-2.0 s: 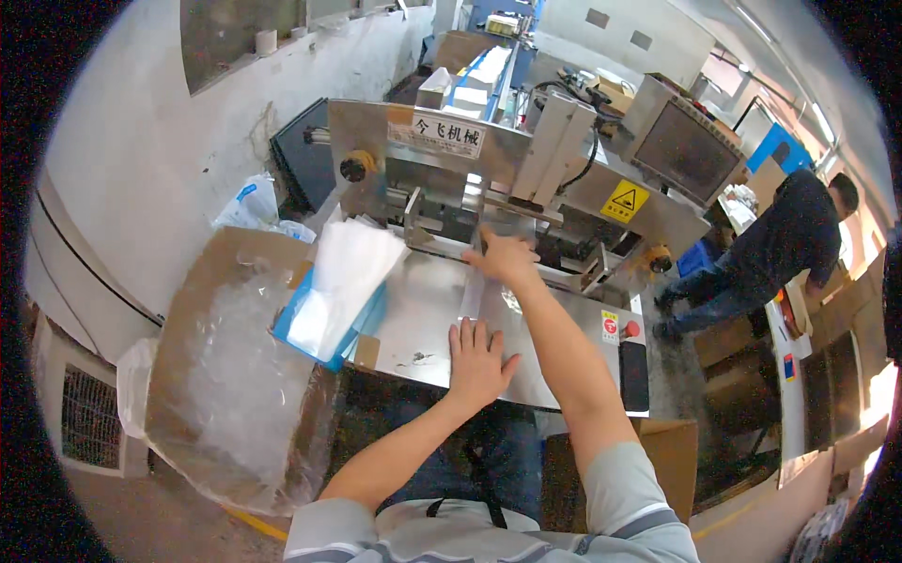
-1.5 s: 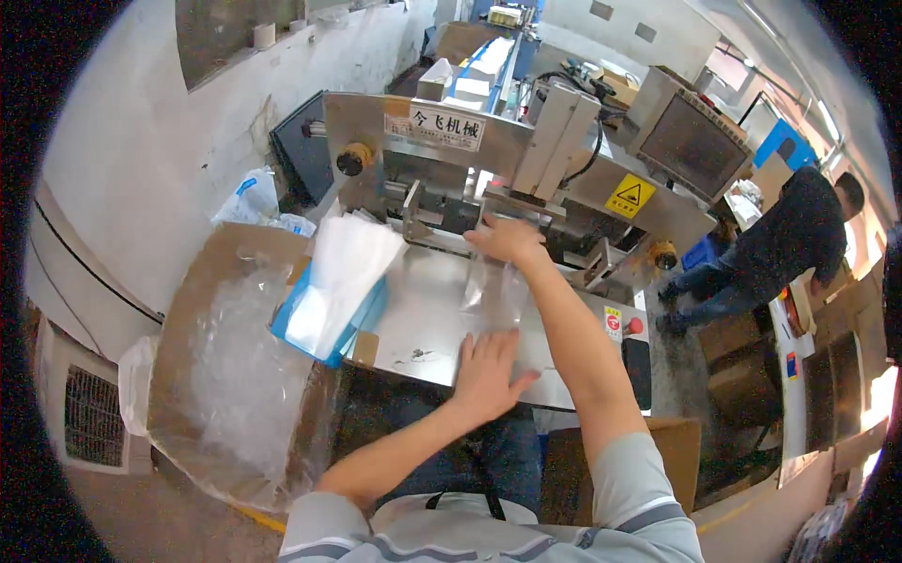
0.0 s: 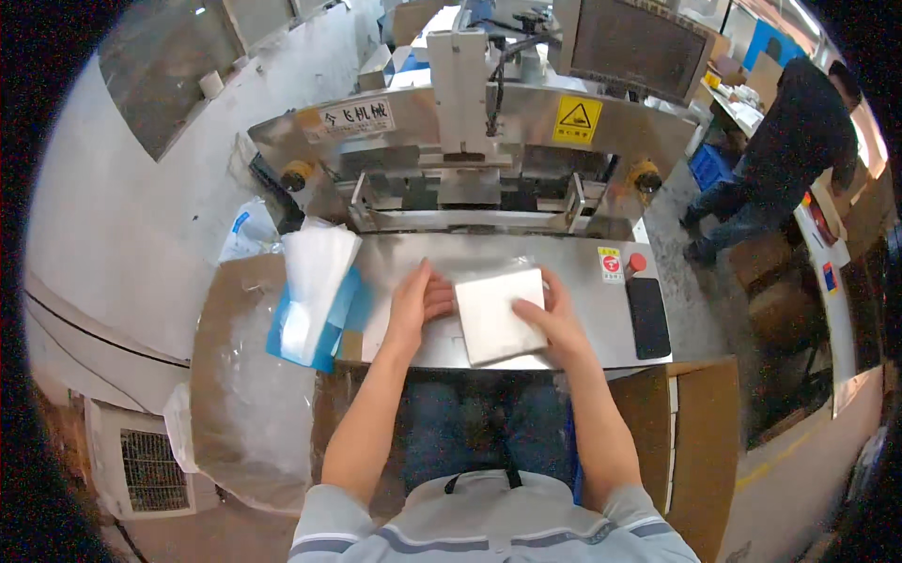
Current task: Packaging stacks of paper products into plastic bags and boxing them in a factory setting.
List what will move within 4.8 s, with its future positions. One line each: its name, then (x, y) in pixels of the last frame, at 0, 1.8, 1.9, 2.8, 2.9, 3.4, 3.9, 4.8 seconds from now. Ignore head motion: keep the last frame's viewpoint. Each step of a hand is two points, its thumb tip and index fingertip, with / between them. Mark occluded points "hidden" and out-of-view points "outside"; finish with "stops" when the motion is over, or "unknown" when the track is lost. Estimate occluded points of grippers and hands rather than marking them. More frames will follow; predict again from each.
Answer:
clear plastic bag: (502, 311) (555, 372) (546, 367) (638, 421) (713, 431) (651, 524) (598, 541) (635, 532)
stack of white paper napkins: (502, 317) (554, 378) (548, 370) (638, 421) (713, 431) (651, 524) (598, 541) (635, 532)
left hand: (430, 257)/(444, 269) (369, 254)/(366, 234) (226, 337)/(211, 322) (571, 389)/(561, 336) (531, 338)/(519, 296) (504, 318)/(495, 291) (505, 320)/(497, 293) (227, 270)/(215, 260)
right hand: (519, 304)/(537, 267) (574, 387)/(596, 334) (565, 382)/(594, 322) (628, 437)/(643, 400) (701, 445)/(713, 429) (654, 528)/(656, 527) (597, 550)/(595, 551) (652, 499)/(658, 494)

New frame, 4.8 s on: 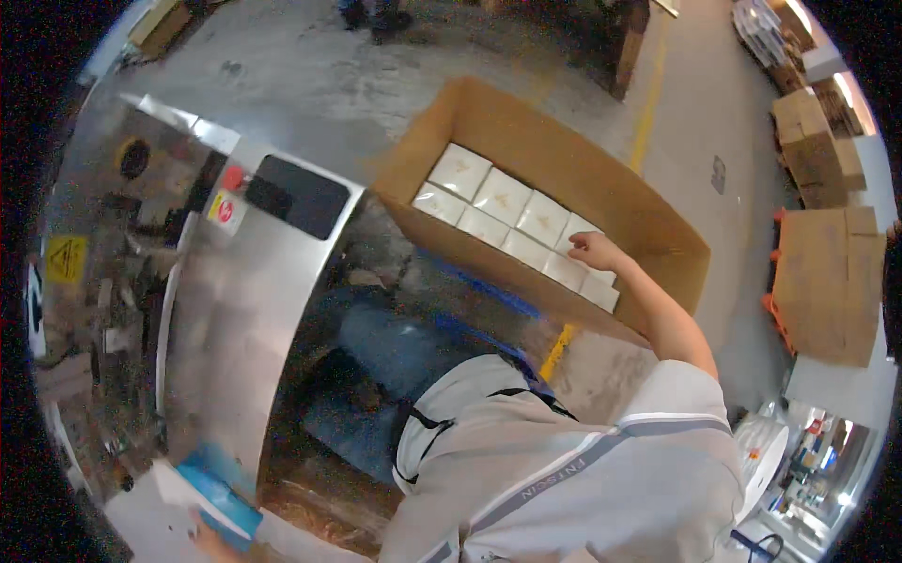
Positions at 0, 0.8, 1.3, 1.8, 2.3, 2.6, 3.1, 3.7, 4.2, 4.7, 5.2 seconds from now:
clear plastic bag: hidden hidden (282, 505) (296, 463) (220, 431) (174, 386) (169, 400) (175, 401) (172, 414) (210, 468) (210, 468)
stack of white paper napkins: hidden hidden hidden hidden hidden hidden hidden hidden hidden (194, 391) (207, 368)
left hand: (209, 541)/(203, 546) (194, 505)/(193, 498) (279, 461)/(285, 459) (300, 453)/(296, 444) (214, 407)/(218, 403) (157, 347)/(162, 348) (217, 364)/(196, 366) (245, 375)/(216, 380) (224, 396)/(199, 422) (200, 434)/(198, 424) (198, 386)/(218, 383)
right hand: (575, 254)/(577, 240) (254, 414)/(211, 392) (267, 463)/(261, 457) (311, 419)/(308, 412) (222, 353)/(227, 344) (169, 300)/(175, 292) (174, 329)/(154, 317) (168, 324)/(150, 310) (148, 333)/(136, 315) (194, 347)/(182, 309) (211, 354)/(212, 337)

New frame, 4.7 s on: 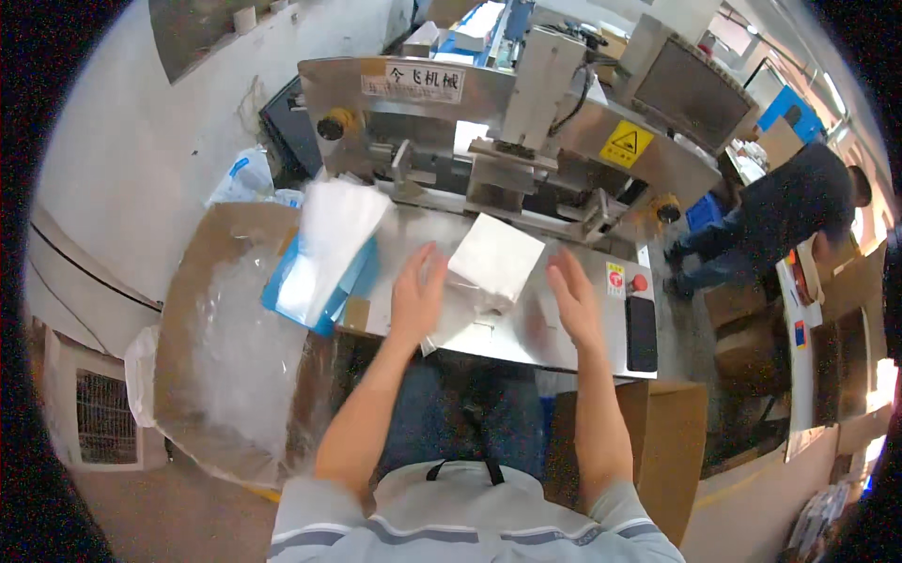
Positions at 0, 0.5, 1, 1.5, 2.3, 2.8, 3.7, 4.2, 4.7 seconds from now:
stack of white paper napkins: (496, 259) (515, 274) (531, 301) (594, 289) (544, 350) (568, 355) (625, 313) (585, 336) (577, 391)
left hand: (450, 261)/(436, 248) (502, 265)/(486, 278) (511, 321)/(493, 286) (455, 248)/(435, 222) (500, 314)/(509, 285) (549, 343)/(538, 306) (573, 339)/(549, 302) (538, 319)/(568, 315) (561, 356)/(568, 346)
right hand: (553, 270)/(564, 248) (542, 285)/(537, 276) (556, 300)/(552, 285) (628, 297)/(621, 283) (585, 336)/(587, 305) (595, 343)/(610, 317) (619, 357)/(669, 326) (659, 369)/(667, 341) (611, 390)/(635, 344)

